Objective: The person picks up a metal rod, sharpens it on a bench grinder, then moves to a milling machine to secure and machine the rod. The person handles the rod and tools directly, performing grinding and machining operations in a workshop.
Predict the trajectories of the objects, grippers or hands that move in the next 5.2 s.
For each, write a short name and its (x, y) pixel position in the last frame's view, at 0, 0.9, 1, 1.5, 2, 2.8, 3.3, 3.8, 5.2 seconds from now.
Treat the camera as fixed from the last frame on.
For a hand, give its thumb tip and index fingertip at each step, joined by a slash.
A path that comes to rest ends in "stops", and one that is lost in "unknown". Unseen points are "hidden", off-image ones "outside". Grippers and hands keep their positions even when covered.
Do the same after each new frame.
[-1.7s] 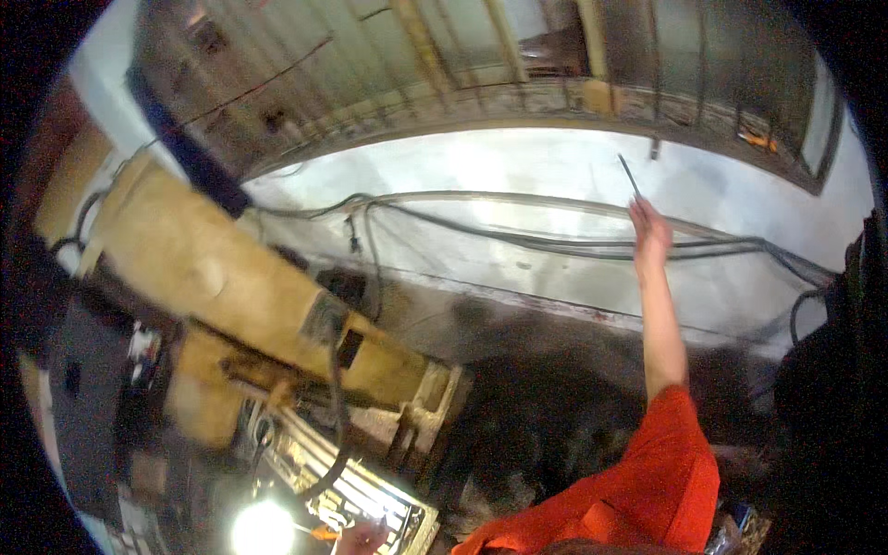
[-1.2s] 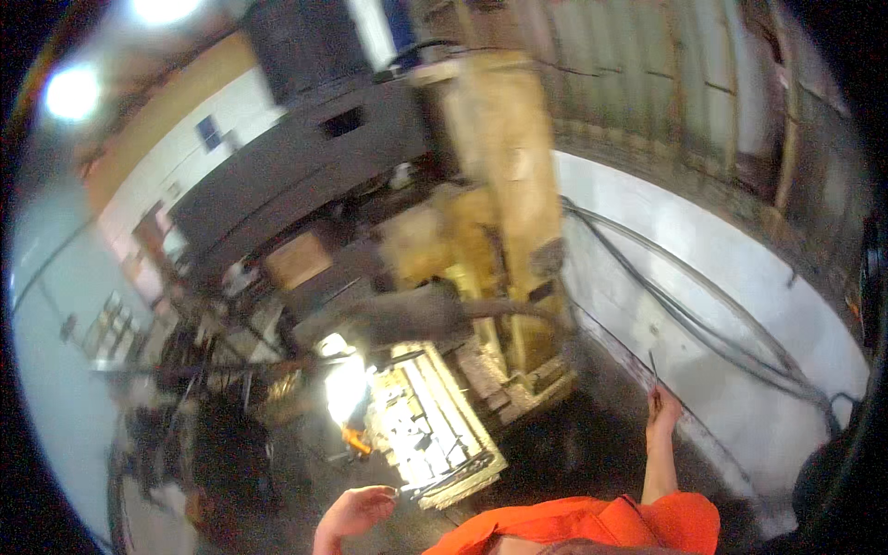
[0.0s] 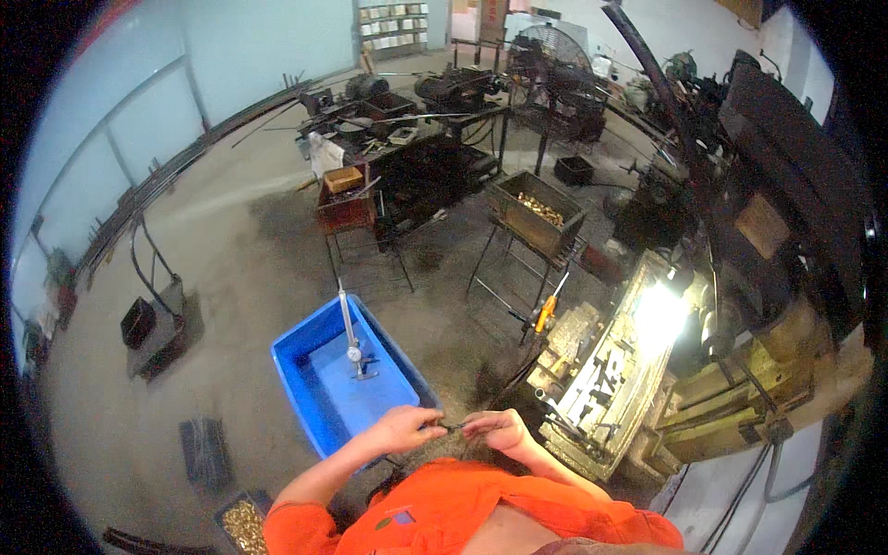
thin metal rod (drill bit): (450, 426) (210, 410) (199, 419) (171, 426) (156, 394) (114, 368) (103, 340) (104, 300) (70, 384)
large blue plastic bin: (347, 377) (342, 383) (344, 381) (370, 378) (393, 363) stops
left hand: (444, 433)/(442, 420) (211, 420)/(219, 420) (199, 426)/(206, 425) (174, 432)/(176, 431) (158, 394)/(157, 397) (121, 371)/(121, 372) (107, 343)/(109, 343) (107, 301)/(107, 302) (71, 384)/(71, 386)
right hand: (488, 438)/(467, 428) (347, 454)/(334, 435) (345, 455)/(333, 432) (363, 457)/(352, 441) (204, 398)/(192, 389) (120, 363)/(110, 370) (109, 329)/(100, 340) (110, 292)/(102, 300) (72, 367)/(68, 374)

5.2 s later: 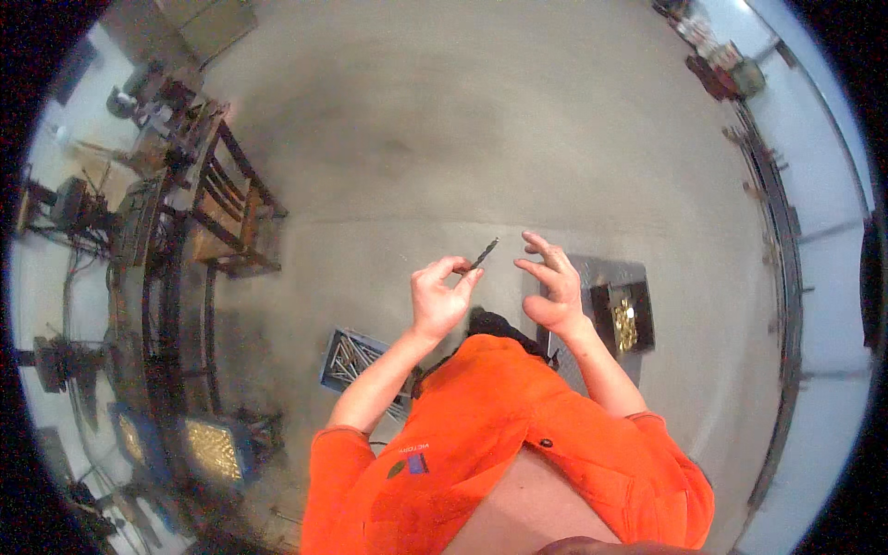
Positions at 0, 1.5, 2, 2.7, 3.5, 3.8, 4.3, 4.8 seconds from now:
thin metal rod (drill bit): (481, 255) (238, 47) (192, 75) (157, 103) hidden hidden hidden hidden
twisted red and blue lamp cord with plug: hidden hidden (112, 100) (90, 118) (79, 145) (69, 157) (62, 163) (57, 180)
left hand: (477, 271)/(469, 266) (241, 47)/(246, 46) (194, 72)/(197, 72) (101, 157)/(96, 163) (60, 187)/(62, 190) (53, 190)/(54, 193) (54, 196)/(54, 200) (51, 198)/(52, 201)
right hand: (532, 297)/(521, 261) (260, 47)/(246, 52) (210, 66)/(202, 72) (167, 91)/(162, 99) (113, 114)/(108, 122) (66, 157)/(64, 160) (47, 205)/(48, 206) (35, 228)/(37, 230)

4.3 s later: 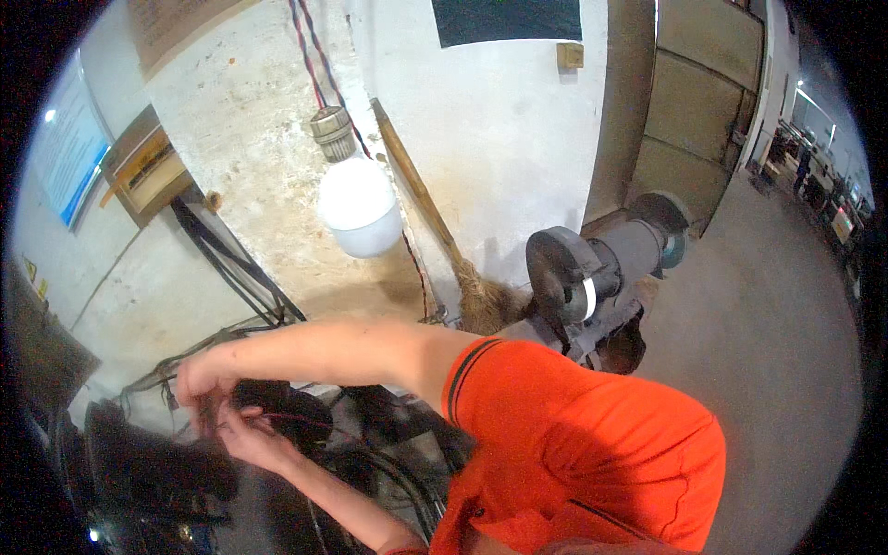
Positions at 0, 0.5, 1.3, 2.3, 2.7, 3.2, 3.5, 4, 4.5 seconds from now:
thin metal rod (drill bit): hidden hidden hidden hidden (362, 395) (477, 412) hidden hidden hidden
twisted red and blue lamp cord with plug: (284, 416) (248, 408) (273, 431) (192, 402) (333, 327) (394, 356) (385, 363) (278, 337) (268, 308)
left hand: (225, 407)/(225, 398) (214, 396)/(216, 389) (209, 408)/(202, 398) (213, 390)/(208, 379) (240, 322)/(264, 296) (296, 312)/(305, 302) (276, 304)/(288, 299) (216, 256)/(216, 263) (213, 225)/(207, 227)
right hand: (190, 412)/(192, 421) (142, 389)/(146, 393) (158, 430)/(166, 434) (127, 326)/(122, 336) (389, 401)/(384, 402) (507, 400)/(505, 406) (506, 393)/(492, 396) (550, 386)/(542, 393) (540, 378)/(530, 383)

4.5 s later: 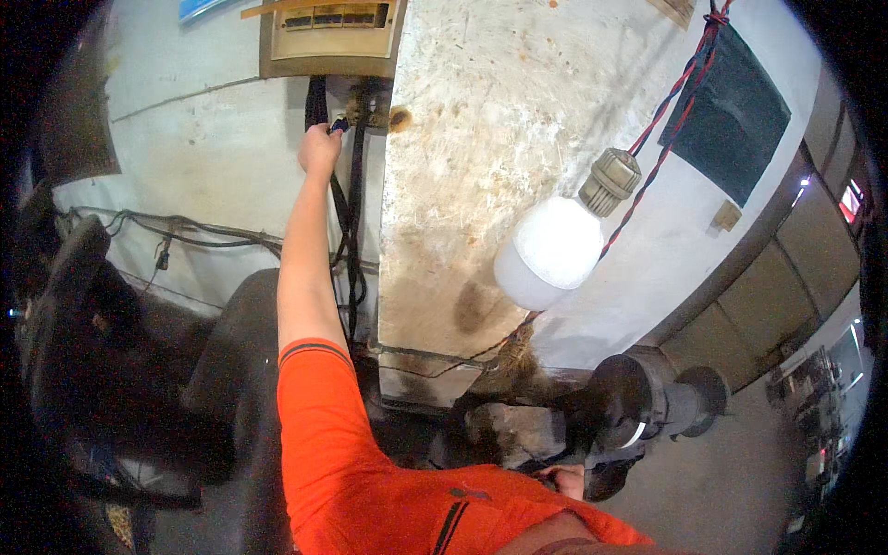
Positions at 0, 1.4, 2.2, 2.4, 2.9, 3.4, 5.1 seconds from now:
thin metal rod (drill bit): hidden (527, 443) hidden hidden hidden hidden (577, 484)
twisted red and blue lamp cord with plug: (343, 257) hidden (450, 328) stops
left hand: (338, 131)/(329, 128) (354, 113)/(349, 116) (276, 147)/(270, 145) (266, 194)/(263, 186) (421, 423)/(422, 412) (514, 470)/(512, 466) (570, 483)/(574, 481)
right hand: (553, 474)/(542, 474) (546, 464)/(536, 460) (573, 514)/(567, 514) (575, 493)/(571, 494) (559, 484)/(558, 488) (559, 487)/(557, 491) (589, 503)/(575, 503)

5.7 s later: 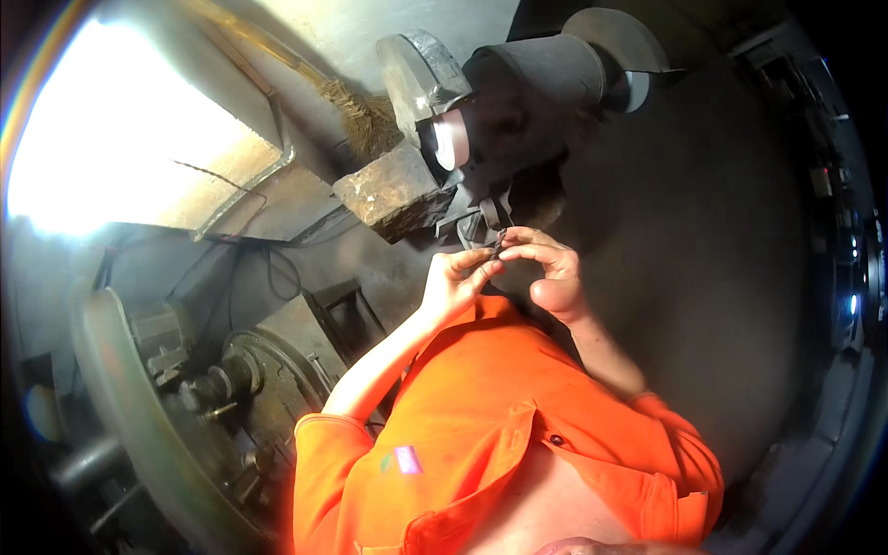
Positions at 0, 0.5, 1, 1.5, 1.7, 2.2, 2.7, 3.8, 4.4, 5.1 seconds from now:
thin metal rod (drill bit): (497, 248) (506, 246) (489, 245) (478, 227) (475, 213) (461, 194) stops
left hand: (495, 264)/(498, 257) (509, 268)/(509, 260) (488, 262)/(484, 250) (480, 236)/(489, 239) (475, 223)/(483, 225) (460, 207)/(465, 202) stops
right hand: (536, 281)/(509, 256) (543, 266)/(512, 248) (528, 268)/(497, 247) (508, 241)/(482, 219) (503, 233)/(476, 210) (489, 223)/(462, 197) stops

